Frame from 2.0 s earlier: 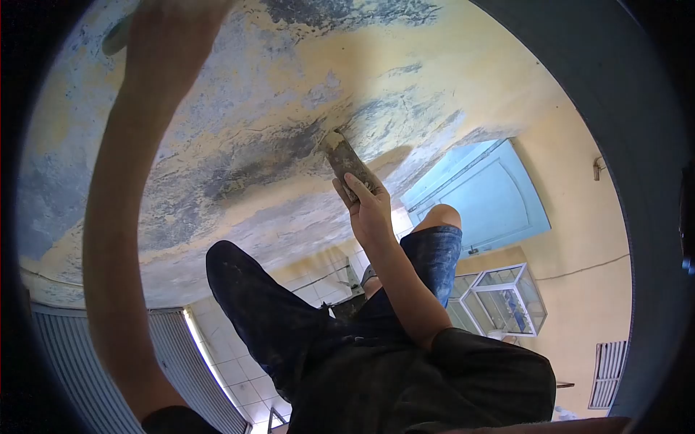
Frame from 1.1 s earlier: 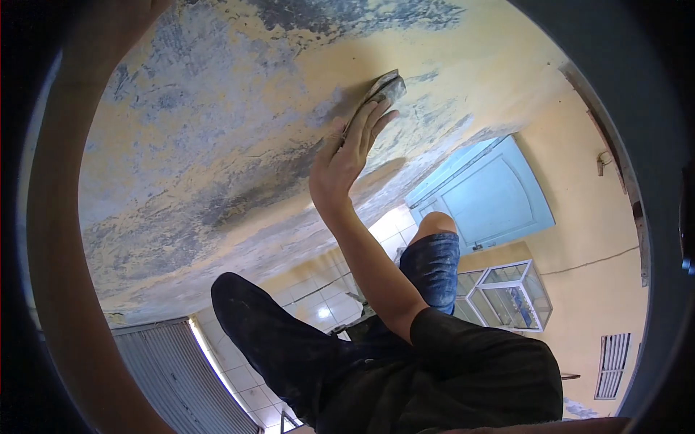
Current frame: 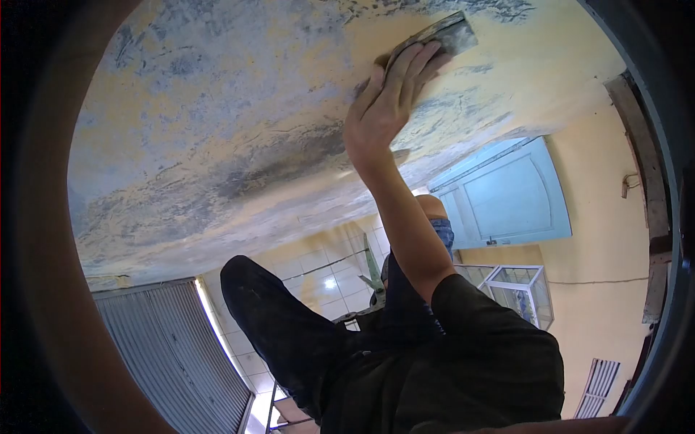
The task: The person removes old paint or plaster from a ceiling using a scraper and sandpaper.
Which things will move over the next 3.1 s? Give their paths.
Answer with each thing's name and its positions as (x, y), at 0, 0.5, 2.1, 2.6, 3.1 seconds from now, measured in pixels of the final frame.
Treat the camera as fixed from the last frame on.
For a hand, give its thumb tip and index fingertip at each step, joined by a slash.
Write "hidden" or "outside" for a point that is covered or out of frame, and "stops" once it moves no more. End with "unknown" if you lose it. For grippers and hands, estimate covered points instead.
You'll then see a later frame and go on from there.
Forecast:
folded gray sandpaper: (429, 46) (385, 80) (433, 58) (440, 57) (416, 79)
right hand: (368, 77)/(406, 51) (336, 104)/(368, 79) (380, 75)/(420, 50) (392, 71)/(431, 50) (375, 95)/(411, 76)

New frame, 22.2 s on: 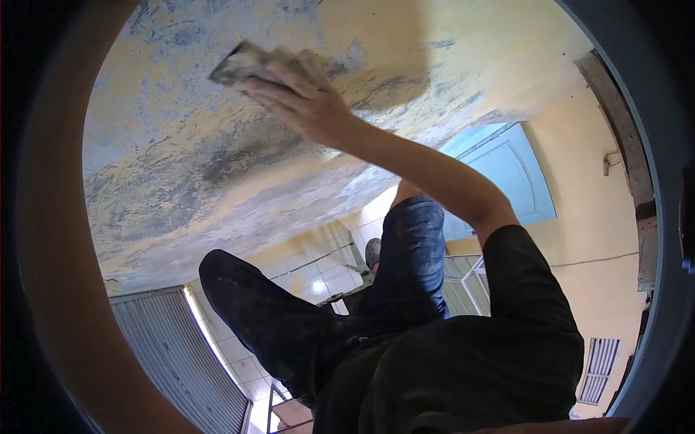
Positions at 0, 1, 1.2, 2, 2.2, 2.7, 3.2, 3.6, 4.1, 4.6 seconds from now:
folded gray sandpaper: hidden (334, 205) (344, 204) (346, 222) (341, 226) (337, 208) (345, 210) (305, 204) (249, 166) hidden
metal paint scraper with wooden handle: hidden (242, 156) (272, 206) (319, 214) (310, 217) (301, 212) (316, 221) (360, 201) (377, 96) (365, 87)

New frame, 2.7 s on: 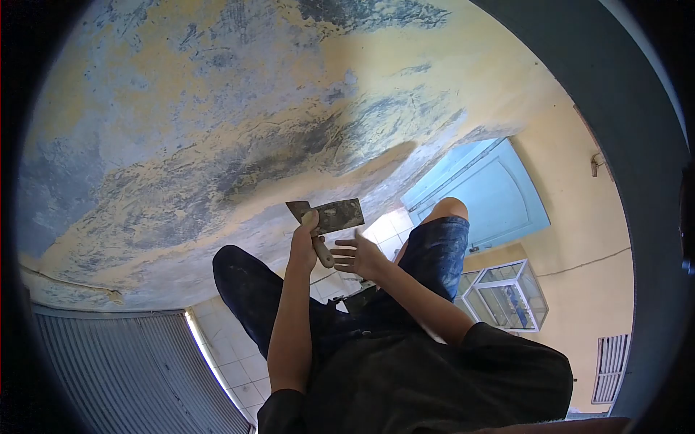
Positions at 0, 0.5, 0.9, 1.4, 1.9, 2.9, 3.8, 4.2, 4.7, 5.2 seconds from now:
folded gray sandpaper: (337, 215) (344, 217) (308, 215) (265, 169) (193, 8) hidden hidden hidden hidden hidden
metal paint scraper with wooden handle: (305, 219) (319, 227) (357, 209) (366, 112) (357, 104) (348, 117) stops
left hand: (315, 212)/(321, 214) (324, 214)/(330, 216) (291, 211)/(294, 213) (258, 168)/(249, 172) outside unknown
right hand: (357, 229)/(334, 242) (335, 241)/(333, 253) (353, 225)/(350, 231) (381, 142)/(367, 141) (371, 136)/(359, 130) (355, 149)/(360, 127) (350, 149)/(356, 128) stops

